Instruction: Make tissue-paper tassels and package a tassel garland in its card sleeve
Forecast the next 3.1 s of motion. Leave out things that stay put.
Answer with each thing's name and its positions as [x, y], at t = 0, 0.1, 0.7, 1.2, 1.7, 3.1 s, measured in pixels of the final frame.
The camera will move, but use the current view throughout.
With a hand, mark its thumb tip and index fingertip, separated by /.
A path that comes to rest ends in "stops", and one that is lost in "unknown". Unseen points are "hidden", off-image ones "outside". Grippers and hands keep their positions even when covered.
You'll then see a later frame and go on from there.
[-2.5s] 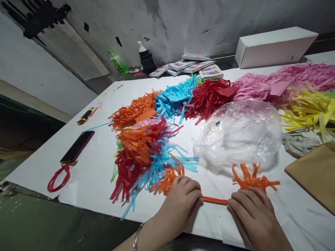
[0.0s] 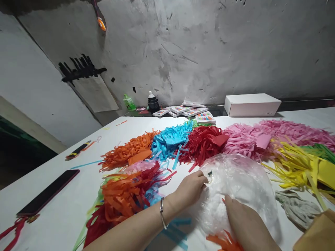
orange tissue-paper tassel: [225, 241] [225, 241] [230, 247] outside outside outside
thin wire twist tie: hidden hidden [205, 197] [207, 232] hidden hidden
left hand: [201, 187]/[206, 188] [203, 186]/[207, 190] [212, 187]/[213, 187] [212, 235]/[206, 225] outside/[202, 250] outside
right hand: [230, 208]/[226, 210] [231, 209]/[224, 209] [231, 204]/[226, 210] [217, 237]/outside outside outside

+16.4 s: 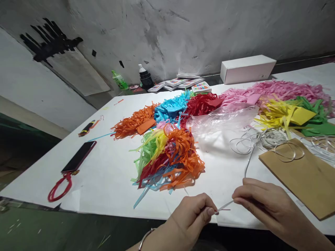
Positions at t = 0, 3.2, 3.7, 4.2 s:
green tissue-paper tassel: [148, 148] [148, 148] [145, 151] [139, 159]
left hand: [216, 208]/[213, 222] [145, 148]/[147, 139] [136, 150]/[143, 145] [150, 177]/[161, 176]

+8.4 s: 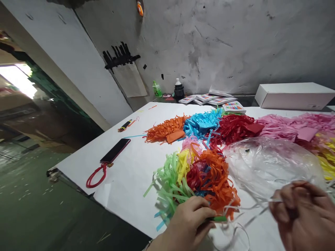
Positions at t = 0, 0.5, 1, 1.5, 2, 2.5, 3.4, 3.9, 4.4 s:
white garland string: [251, 213] [263, 209] [277, 205] [280, 206] [290, 204] [297, 202] [290, 207] [279, 212] [259, 223]
green tissue-paper tassel: [209, 222] [184, 218] [184, 218] [184, 218] [184, 218] hidden hidden hidden hidden
yellow tissue-paper tassel: [183, 164] [184, 166] [197, 175] [210, 202] [206, 210] [216, 217] [223, 220] [223, 249] [216, 244]
left hand: [213, 225]/[219, 217] [185, 153]/[186, 153] [186, 179]/[192, 177] [199, 231]/[212, 225] [198, 204]/[204, 190] outside outside [243, 240]/[232, 240] [222, 215]/[224, 221]

